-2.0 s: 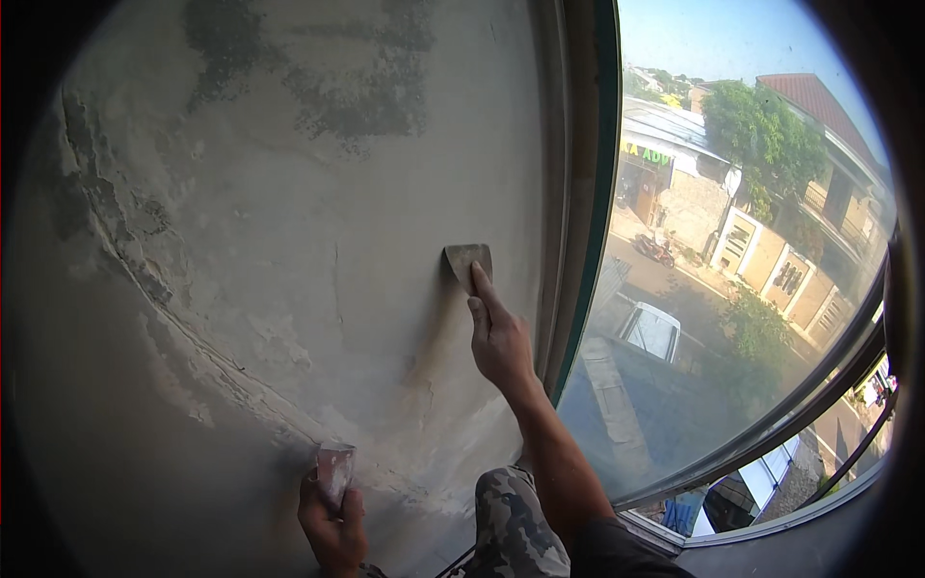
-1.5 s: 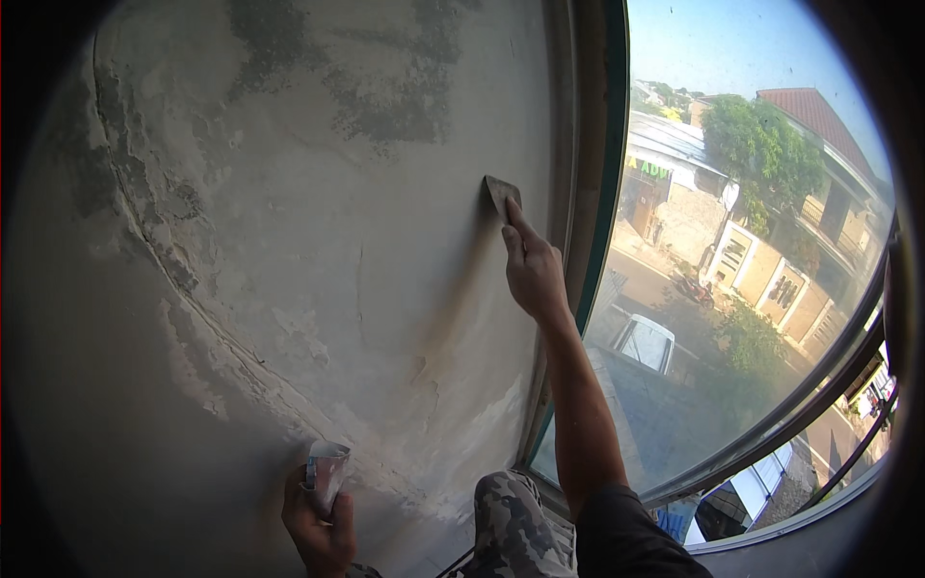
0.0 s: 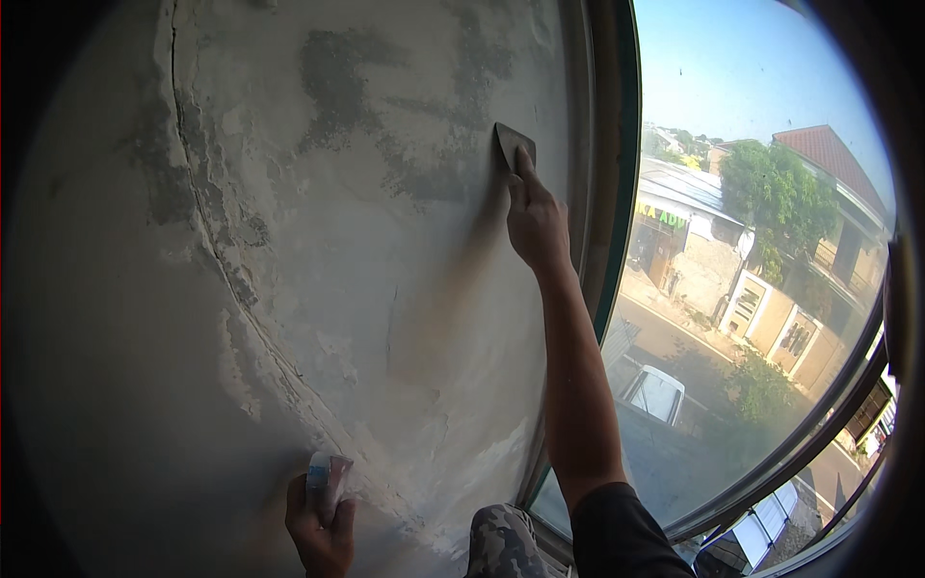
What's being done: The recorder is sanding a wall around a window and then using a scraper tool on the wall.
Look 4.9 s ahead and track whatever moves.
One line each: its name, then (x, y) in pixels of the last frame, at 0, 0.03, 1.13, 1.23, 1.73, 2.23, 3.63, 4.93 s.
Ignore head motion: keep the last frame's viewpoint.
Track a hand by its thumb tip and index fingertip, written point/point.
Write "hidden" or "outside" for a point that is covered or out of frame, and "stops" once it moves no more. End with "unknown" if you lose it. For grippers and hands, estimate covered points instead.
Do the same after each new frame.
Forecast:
metal scraper: (516, 152) (517, 144) (455, 213) (451, 348) (466, 468) (454, 384) (390, 470) (384, 482)
folded reddish sandpaper: (328, 483) (327, 482) (321, 477) (347, 473) (436, 506) (358, 526) (240, 536) (110, 517)
left hand: (346, 505)/(332, 476) (343, 505)/(330, 476) (347, 501)/(330, 466) (363, 498)/(362, 473) (419, 511)/(437, 505) (353, 542)/(350, 521) (259, 567)/(259, 547) (143, 516)/(113, 502)
right hand: (499, 217)/(509, 185) (504, 196)/(515, 166) (457, 257)/(465, 213) (456, 379)/(463, 342) (468, 494)/(470, 468) (443, 417)/(456, 384) (397, 502)/(387, 470) (385, 506)/(377, 479)

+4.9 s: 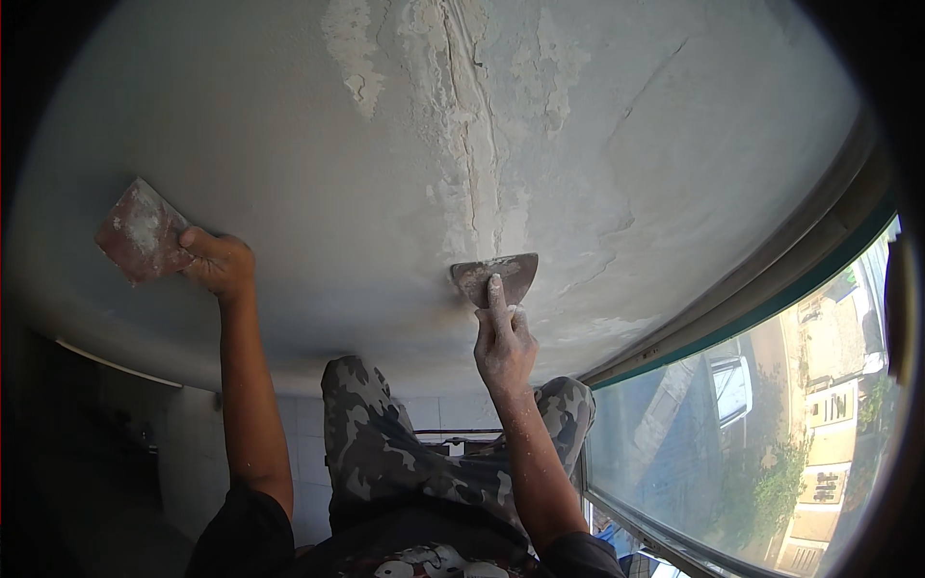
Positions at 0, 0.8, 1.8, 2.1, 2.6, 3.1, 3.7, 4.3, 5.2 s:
metal scraper: (494, 280) (499, 254) (501, 281) (532, 176) (509, 248) (556, 16) (529, 407) (544, 439) (551, 445)
folded reddish sandpaper: (144, 231) (382, 71) (494, 223) (570, 3) (529, 88) (499, 296) (485, 368) (448, 414) (452, 419)
left hand: (184, 230)/(158, 215) (334, 109)/(374, 41) (458, 228)/(494, 188) (476, 32)/outside (470, 92)/(521, 49) unknown
right hand: (477, 308)/(490, 273) (486, 286)/(496, 247) (488, 303)/(501, 265) (500, 228)/(520, 171) (500, 283)/(511, 237) (535, 101)/(549, 23) (505, 400)/(525, 405) (528, 451)/(545, 456) (540, 455)/(552, 458)

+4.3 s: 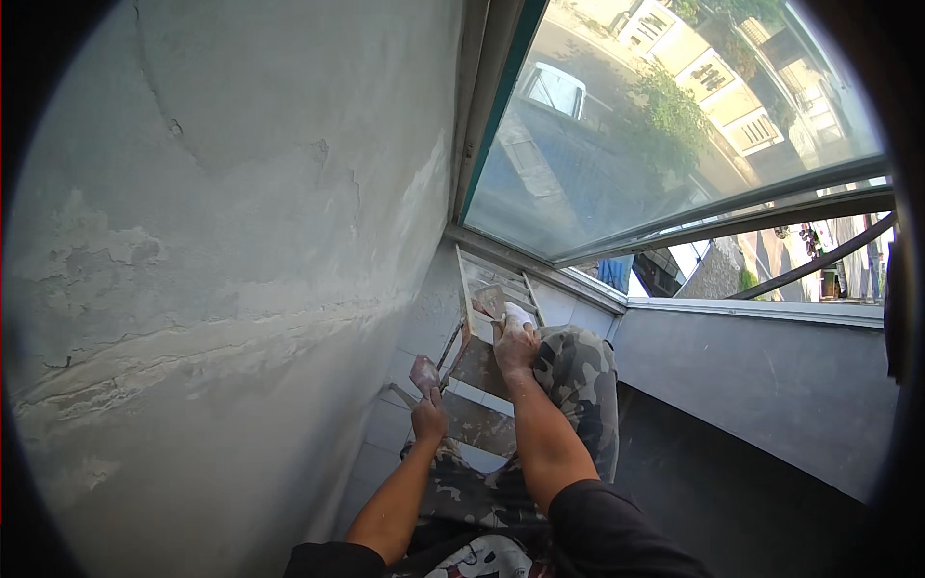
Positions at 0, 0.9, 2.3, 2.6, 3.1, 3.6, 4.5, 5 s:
metal scraper: (493, 305) (503, 304) (507, 314) (497, 313) (501, 304) (546, 332) (549, 324) (555, 333)
folded reddish sandpaper: (423, 376) (430, 375) (429, 385) (425, 383) (426, 374) (412, 365) (421, 357) (418, 383)
left hand: (435, 388)/(435, 407) (442, 387)/(440, 400) (439, 391)/(443, 409) (435, 391)/(439, 411) (431, 384)/(436, 404) (424, 377)/(427, 387) (414, 378)/(421, 370) (427, 405)/(410, 388)
right hand: (496, 325)/(509, 312) (506, 319)/(516, 310) (504, 320)/(514, 329) (500, 322)/(508, 331) (500, 317)/(510, 323) (553, 342)/(560, 343) (553, 339)/(557, 337) (559, 348)/(565, 347)

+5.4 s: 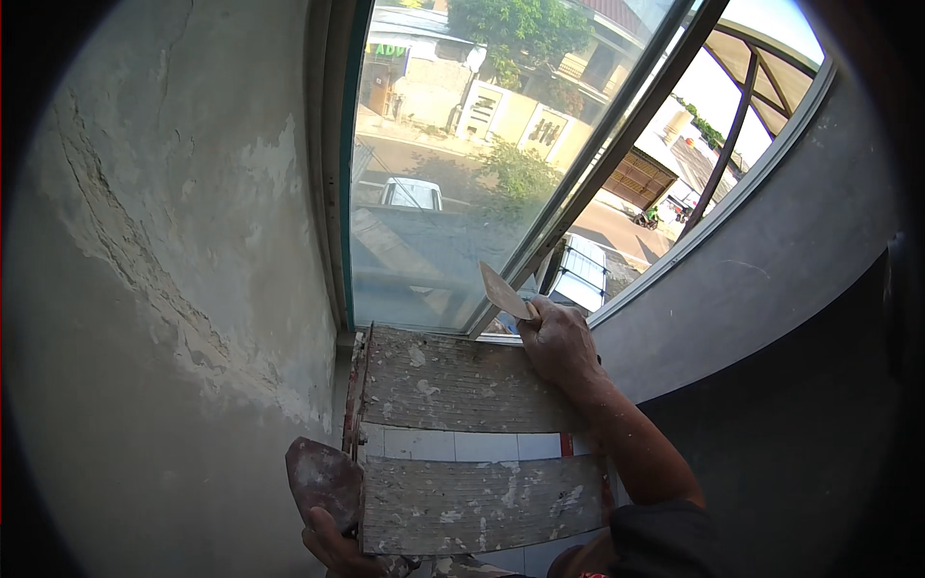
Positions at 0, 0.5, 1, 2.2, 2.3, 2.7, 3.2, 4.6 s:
metal scraper: (507, 296) (526, 244) (624, 289) (647, 285) (621, 340) (570, 424) (494, 496) (544, 482)
folded reddish sandpaper: (324, 481) (308, 465) (306, 468) hidden hidden hidden hidden hidden
metal stepladder with red rungs: (474, 444) (474, 444) (474, 444) (474, 444) (474, 444) (450, 517) (447, 502) (446, 465)
left hand: (355, 516)/(299, 509) (350, 486)/(294, 474) (322, 493)/(325, 487) (319, 528)/(318, 480) (263, 491)/(286, 449) (257, 462)/(263, 422) (221, 453)/(258, 405) (303, 399)/(348, 372)
right hand: (522, 318)/(529, 318) (521, 269)/(534, 279) (592, 285)/(559, 284) (613, 330)/(593, 327) (616, 302)/(598, 296) (552, 435)/(539, 429) (488, 509)/(466, 515) (531, 489)/(514, 493)

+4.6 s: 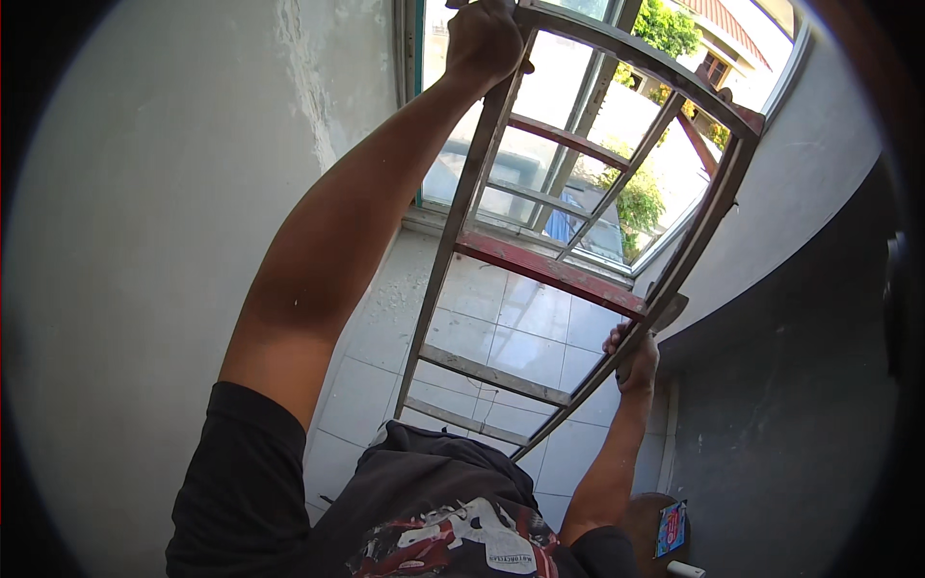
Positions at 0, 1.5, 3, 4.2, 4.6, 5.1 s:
metal scraper: (665, 315) (654, 324) (573, 12) (569, 46) (569, 52) (567, 55)
folded reddish sandpaper: hidden (471, 20) (471, 27) (444, 113) (472, 58) (461, 103)
metal stepladder with red rungs: (571, 231) (572, 212) (602, 137) stops
left hand: outside/(523, 24) (499, 9)/(516, 61) (482, 21)/(506, 77) (426, 91)/(454, 144) (499, 49)/(508, 110) (491, 90)/(491, 147)
right hand: (648, 324)/(627, 329) (638, 332)/(624, 335) (585, 25)/(597, 41) (583, 53)/(611, 69) (582, 59)/(608, 78) (577, 63)/(602, 80)

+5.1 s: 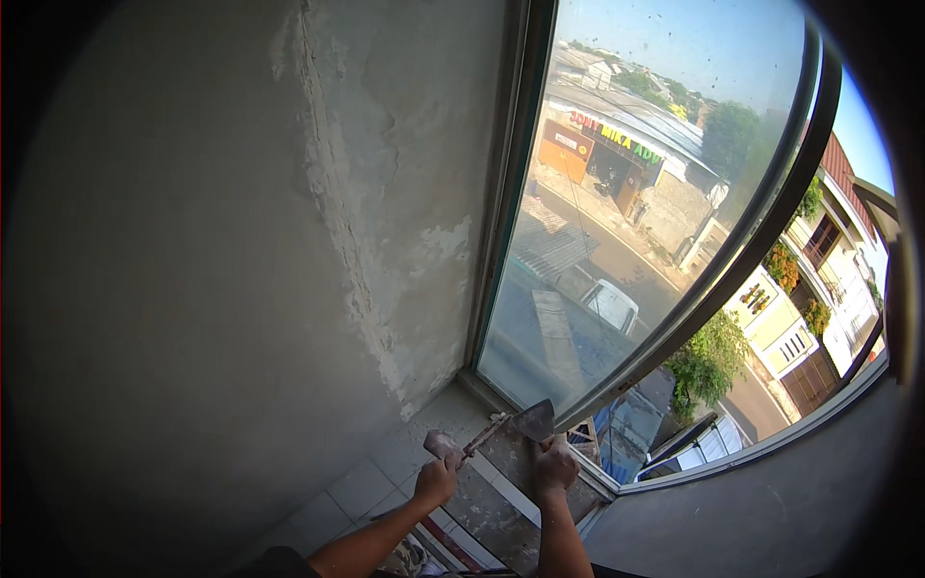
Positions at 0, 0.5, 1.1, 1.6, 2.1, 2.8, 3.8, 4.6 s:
metal scraper: (536, 423) (540, 422) (511, 387) (519, 413) (497, 426) (505, 424) (441, 410) (342, 185)
folded reddish sandpaper: (442, 448) (444, 442) (452, 449) (450, 467) (439, 476) (446, 478) (454, 480) (233, 252)
left hand: (455, 454)/(447, 474) (458, 450)/(450, 468) (468, 460)/(459, 478) (463, 478)/(455, 499) (448, 487)/(439, 511) (453, 488)/(443, 512) (466, 500)/(460, 490) (265, 271)/(247, 254)
right hand: (533, 438)/(548, 449) (538, 436)/(554, 445) (524, 405)/(529, 407) (511, 421)/(518, 422) (498, 428)/(507, 427) (500, 426)/(505, 426) (450, 421)/(460, 425) (342, 210)/(343, 175)

